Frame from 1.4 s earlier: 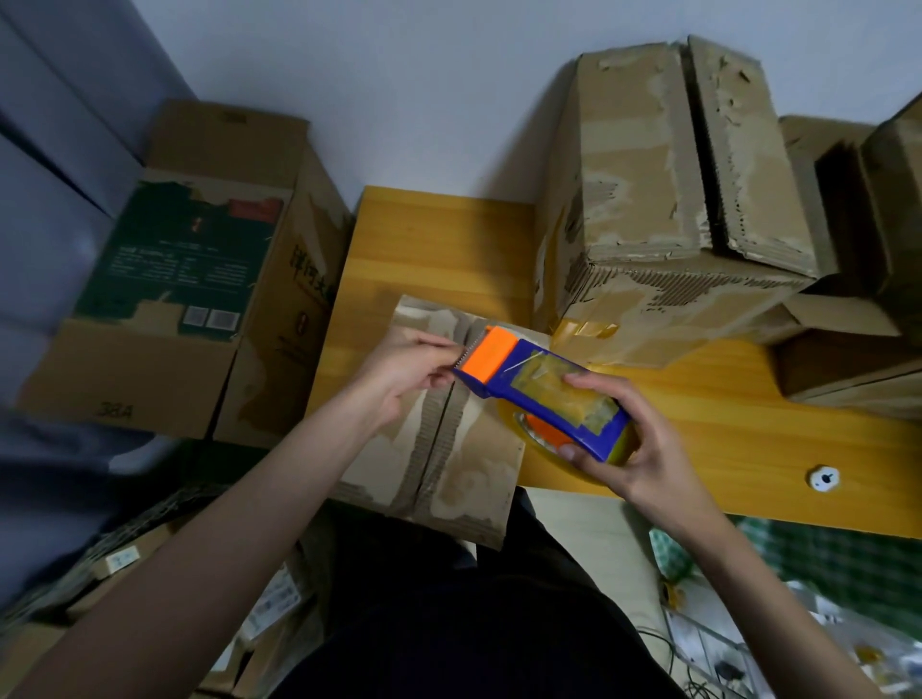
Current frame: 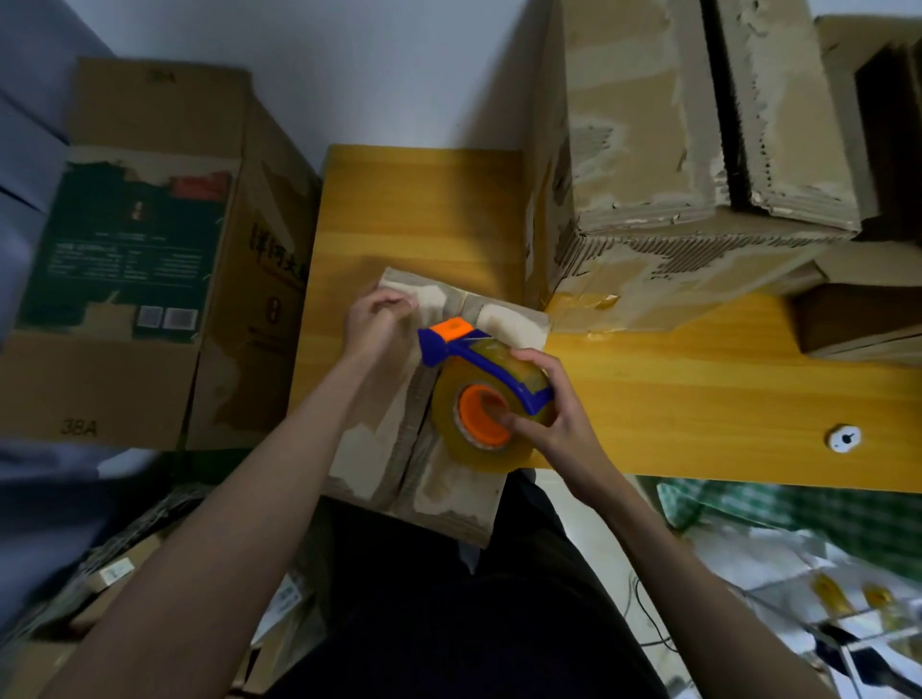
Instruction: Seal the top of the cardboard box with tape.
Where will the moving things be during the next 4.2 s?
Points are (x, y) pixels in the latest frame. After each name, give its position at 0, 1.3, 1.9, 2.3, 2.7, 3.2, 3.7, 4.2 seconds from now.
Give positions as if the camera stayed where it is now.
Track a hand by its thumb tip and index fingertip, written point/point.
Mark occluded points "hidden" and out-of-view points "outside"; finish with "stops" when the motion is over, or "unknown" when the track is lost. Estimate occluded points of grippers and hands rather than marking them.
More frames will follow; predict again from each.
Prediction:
small worn cardboard box: (425, 406) (425, 406) (425, 406) (425, 406) (411, 419) stops
blue and orange tape dispenser: (487, 389) (572, 404) (548, 363) (523, 345) (522, 342) (536, 345) (558, 358) (604, 408)
left hand: (415, 307)/(414, 305) (452, 321)/(452, 309) (418, 262)/(410, 263) (417, 280)/(406, 275) (422, 279)/(407, 271) (449, 324)/(428, 281) (446, 329)/(433, 286) (462, 349)/(455, 293)
right hand: (500, 414)/(512, 355) (581, 446)/(583, 372) (557, 420)/(548, 339) (536, 394)/(523, 322) (532, 385)/(520, 320) (547, 399)/(570, 304) (559, 404)/(594, 358) (607, 459)/(641, 423)

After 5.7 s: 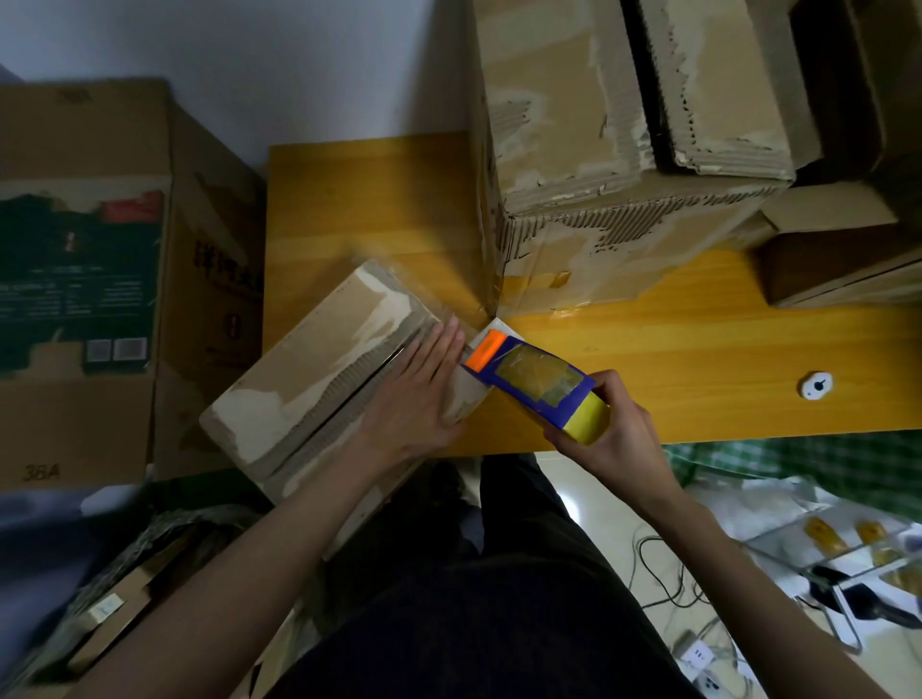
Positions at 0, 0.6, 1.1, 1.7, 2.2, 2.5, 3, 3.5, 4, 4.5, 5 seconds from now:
small worn cardboard box: (346, 401) (349, 386) (355, 384) (355, 375) (356, 380) (357, 383) (359, 382) (356, 382) (354, 386) stops
blue and orange tape dispenser: (539, 382) (602, 432) (595, 439) (606, 433) (596, 430) (608, 442) (557, 419) (540, 401) (529, 388) (537, 400) (537, 396)
left hand: (477, 414)/(456, 330) (471, 414)/(461, 330) (472, 404)/(490, 346) (470, 396)/(490, 334) (474, 393)/(492, 339) (474, 393)/(492, 339) (479, 391)/(494, 341) (482, 390)/(496, 341) (482, 393)/(500, 341) stops
right hand: (544, 434)/(575, 396) (607, 491)/(643, 454) (597, 488)/(637, 455) (614, 479)/(634, 433) (598, 482)/(630, 440) (605, 482)/(645, 449) (550, 438)/(577, 401) (543, 417)/(559, 378) (538, 401)/(541, 350) (549, 417)/(556, 371) (524, 414)/(566, 371)

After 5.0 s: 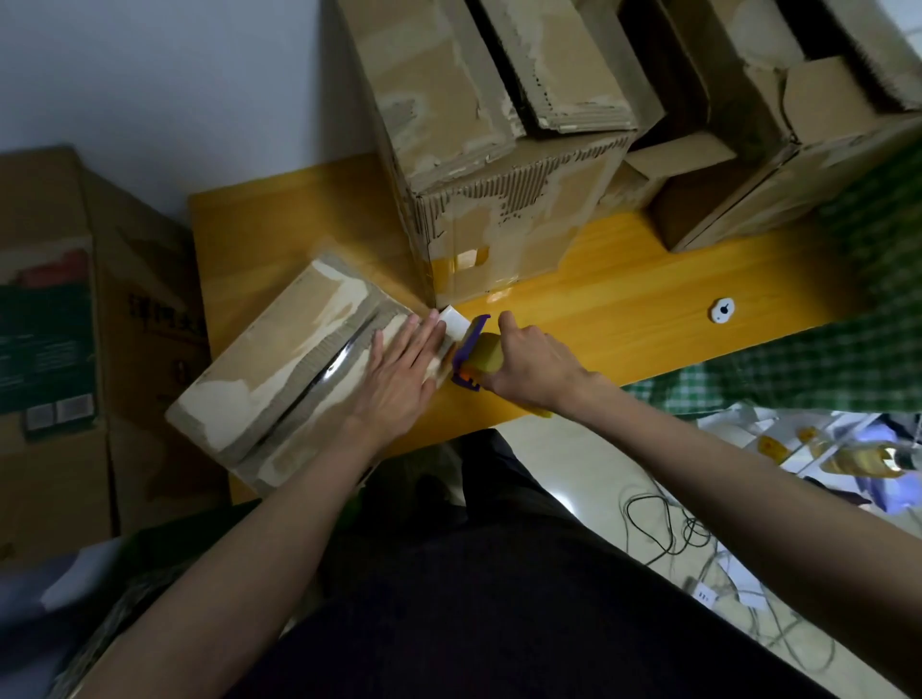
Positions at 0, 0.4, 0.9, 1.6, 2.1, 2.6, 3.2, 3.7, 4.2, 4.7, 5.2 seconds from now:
blue and orange tape dispenser: (481, 355) (504, 364) (469, 357) (500, 385) (517, 346) stops
left hand: (431, 374)/(436, 320) (430, 375)/(436, 319) (432, 366)/(438, 319) (429, 370)/(433, 315) (447, 358)/(436, 322) (450, 348)/(430, 324) (453, 353)/(430, 328) (447, 364)/(425, 343) (324, 260)/(311, 249) (318, 248)/(313, 254) (331, 244)/(326, 248)
right hand: (474, 374)/(503, 329) (503, 390)/(500, 354) (454, 347)/(445, 311) (492, 390)/(492, 365) (506, 370)/(521, 341) (492, 374)/(490, 350) (479, 357)/(476, 348) (446, 334)/(459, 338) (447, 333)/(468, 328) (439, 331)/(450, 340) (441, 324)/(454, 336)

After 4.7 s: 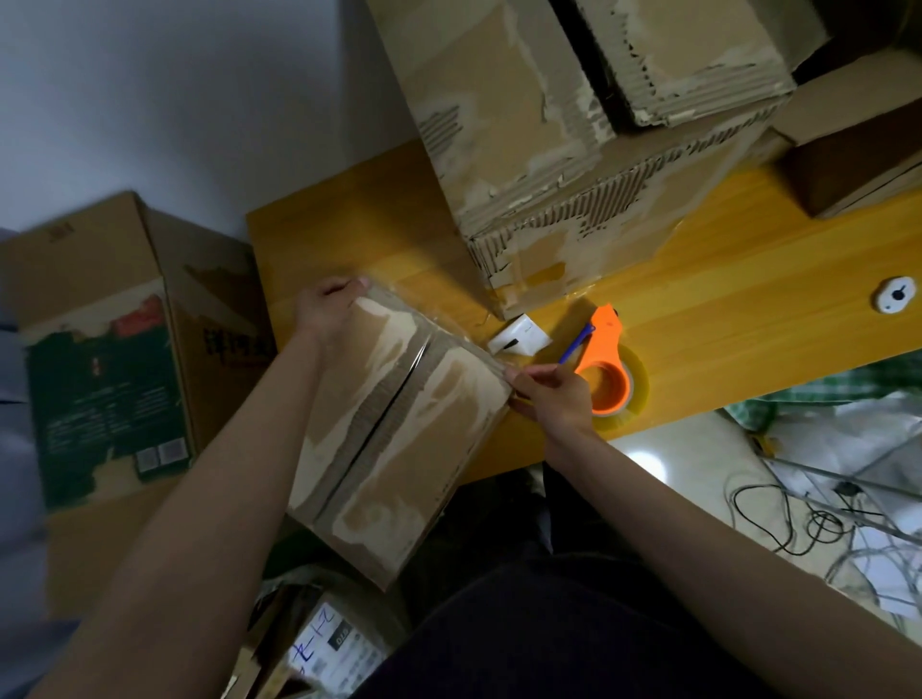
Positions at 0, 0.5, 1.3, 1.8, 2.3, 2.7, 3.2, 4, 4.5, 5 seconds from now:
small worn cardboard box: (386, 425) (388, 428) (378, 427) (386, 424) (381, 426) (380, 428) (373, 434) (347, 413) (325, 423) (342, 396)
left hand: (368, 279)/(364, 285) (381, 275)/(376, 279) (382, 300)/(386, 286) (444, 331)/(446, 324) (421, 316)/(414, 304) (402, 309)/(396, 298) (459, 336)/(452, 328) (477, 380)/(425, 317) (440, 488)/(325, 464) (393, 478)/(367, 480)
right hand: (507, 368)/(522, 377) (509, 360)/(525, 374) (491, 363)/(492, 357) (491, 364)/(503, 367) (486, 363)/(507, 371) (494, 367)/(510, 374) (493, 366)/(500, 359) (502, 406)/(504, 408) (435, 353)/(431, 327) (478, 381)/(476, 363)

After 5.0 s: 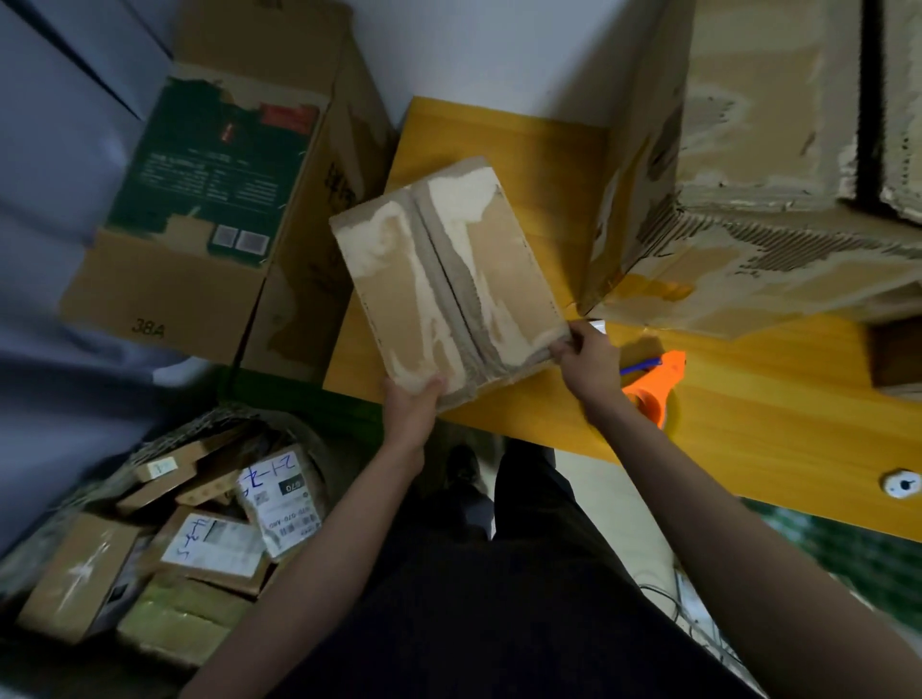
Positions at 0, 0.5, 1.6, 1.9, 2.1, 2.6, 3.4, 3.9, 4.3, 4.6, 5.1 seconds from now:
small worn cardboard box: (448, 282) (459, 278) (454, 281) (461, 294) (467, 317) (461, 336) (430, 340) (434, 350) stops
blue and orange tape dispenser: (653, 388) (653, 388) (650, 394) (660, 383) (649, 387) (613, 370) (636, 373) (609, 390) (600, 391) (603, 390) (613, 396)
left hand: (440, 376)/(410, 367) (432, 356)/(386, 325) (427, 313)/(375, 272) (433, 334)/(384, 280) (436, 360)/(389, 305) (491, 316)/(435, 252) (489, 422)/(522, 316) (554, 291)/(561, 297) (551, 310)/(562, 314) (539, 316)/(552, 321) (530, 239)/(523, 238)
right hand: (558, 342)/(560, 328) (516, 378)/(551, 364) (599, 377)/(629, 404) (637, 404)/(635, 415) (656, 410)/(643, 414) (632, 377)/(619, 372) (650, 401)/(639, 389) (640, 423)/(622, 413) (633, 425)/(614, 413) (640, 421)/(622, 418) (633, 392)/(616, 408)

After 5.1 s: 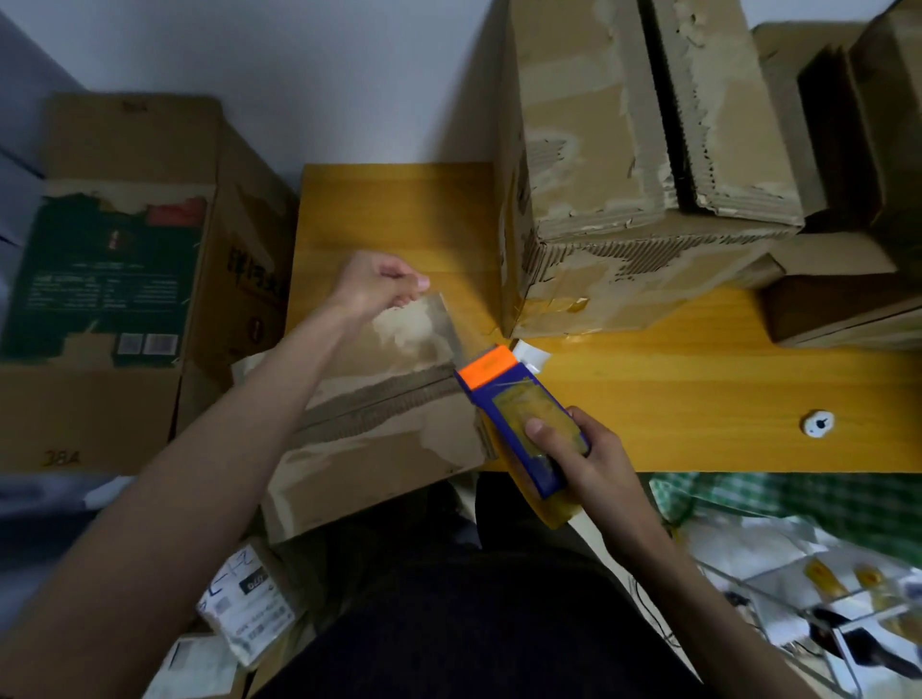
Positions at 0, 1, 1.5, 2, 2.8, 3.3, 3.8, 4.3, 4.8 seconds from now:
small worn cardboard box: (364, 411) (364, 411) (367, 411) (375, 412) (372, 409) (375, 409) (380, 410) (380, 411) (373, 394)
blue and orange tape dispenser: (524, 425) (508, 396) (508, 395) (500, 372) (543, 410) (591, 481) (592, 497) (586, 495) (575, 473)
left hand: (428, 288)/(423, 288) (440, 292)/(423, 255) (431, 352)/(447, 300) (436, 338)/(443, 287) (426, 334)/(446, 290) (429, 335)/(450, 294) (452, 364)/(467, 315) (474, 444)/(482, 356) (494, 437)/(492, 357)
right hand: (533, 422)/(535, 432) (506, 387)/(521, 417) (493, 396)/(503, 397) (496, 374)/(497, 372) (534, 426)/(544, 423) (598, 495)/(594, 497) (604, 515)/(596, 508) (596, 510)/(591, 506) (584, 485)/(584, 485)

